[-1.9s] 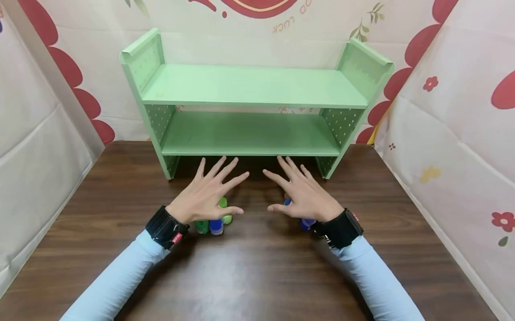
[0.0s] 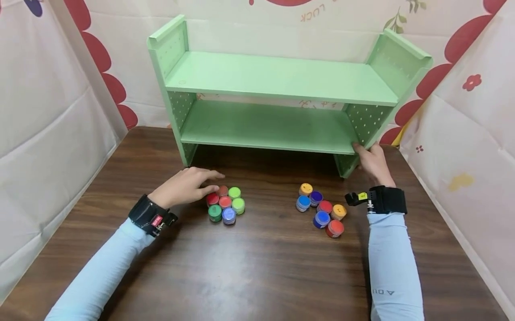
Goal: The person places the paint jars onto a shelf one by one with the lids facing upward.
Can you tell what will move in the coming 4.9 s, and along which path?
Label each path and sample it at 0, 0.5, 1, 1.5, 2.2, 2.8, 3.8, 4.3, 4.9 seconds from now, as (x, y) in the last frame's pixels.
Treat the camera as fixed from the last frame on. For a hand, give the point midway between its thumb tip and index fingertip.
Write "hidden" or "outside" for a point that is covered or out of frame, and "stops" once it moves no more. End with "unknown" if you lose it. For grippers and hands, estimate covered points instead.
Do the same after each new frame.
reddish-brown paint jar: (223, 192) (223, 187) (221, 182) (220, 175) (213, 110) (194, 78) (193, 71) stops
left hand: (230, 183) (232, 182) (231, 183) (231, 172) (222, 110) (203, 71) (202, 67) (200, 62) (211, 111)

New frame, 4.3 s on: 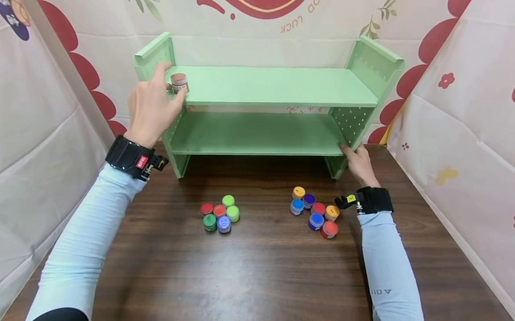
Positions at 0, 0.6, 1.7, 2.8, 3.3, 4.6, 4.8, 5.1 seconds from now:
lime green paint jar: (229, 202) (229, 202) (226, 194) (226, 189) (226, 188) (218, 128) (211, 110) (207, 95)
left hand: (185, 74) (198, 120) (235, 194) (238, 188) (238, 186) (229, 128) (222, 109) (218, 94)

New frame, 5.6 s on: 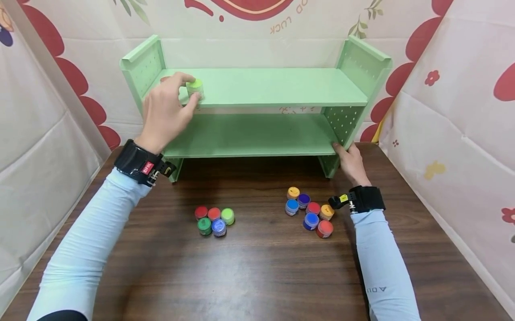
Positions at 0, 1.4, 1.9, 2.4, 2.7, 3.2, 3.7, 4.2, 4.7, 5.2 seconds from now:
lime green paint jar: (228, 216) (228, 216) (228, 216) (228, 216) (228, 216) (228, 212) (225, 200) (225, 196) (225, 196) (227, 192)
left hand: (204, 85) (202, 91) (221, 150) (237, 195) (237, 206) (236, 207) (236, 192) (237, 192) (237, 197) (237, 190)

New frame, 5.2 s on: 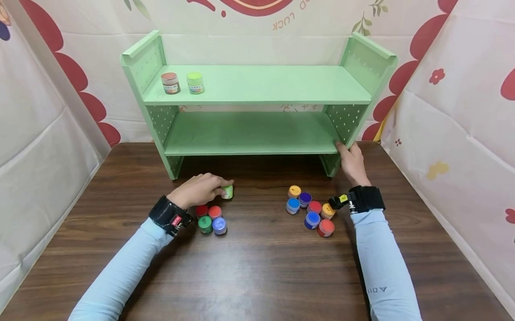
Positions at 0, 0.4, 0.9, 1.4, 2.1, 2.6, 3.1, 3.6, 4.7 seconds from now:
lime green paint jar: (228, 191) (227, 192) (229, 185) (230, 160) (216, 100) (218, 89) (220, 84) stops
left hand: (238, 189) (238, 190) (239, 185) (239, 160) (225, 100) (227, 84) (228, 81) (229, 80) (228, 119)

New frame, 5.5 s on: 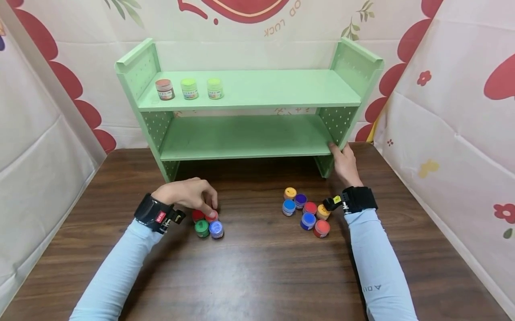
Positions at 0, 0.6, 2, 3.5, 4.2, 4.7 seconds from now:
orange-red paint jar: (212, 217) (213, 214) (219, 195) (224, 182) (237, 140) (242, 103)
left hand: (222, 213) (221, 215) (230, 196) (234, 183) (247, 143) (252, 105)

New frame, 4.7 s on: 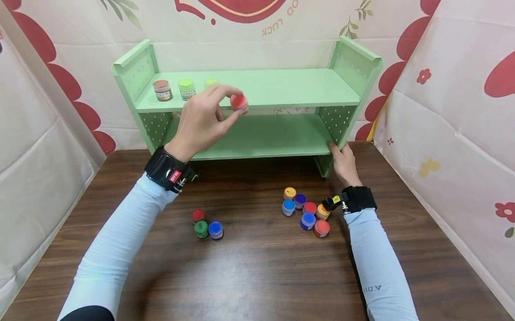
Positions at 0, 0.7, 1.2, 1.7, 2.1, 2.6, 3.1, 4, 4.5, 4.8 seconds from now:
orange-red paint jar: (239, 103) (238, 90) stops
blue paint jar: (216, 230) (216, 230) (216, 230) (216, 230) (216, 230) (216, 230) (216, 230) (219, 220) (217, 206) (217, 205)
left hand: (250, 105) (250, 91) (251, 87) (249, 88) (247, 103) (250, 163) (245, 211) (236, 217) (233, 201) (229, 205)

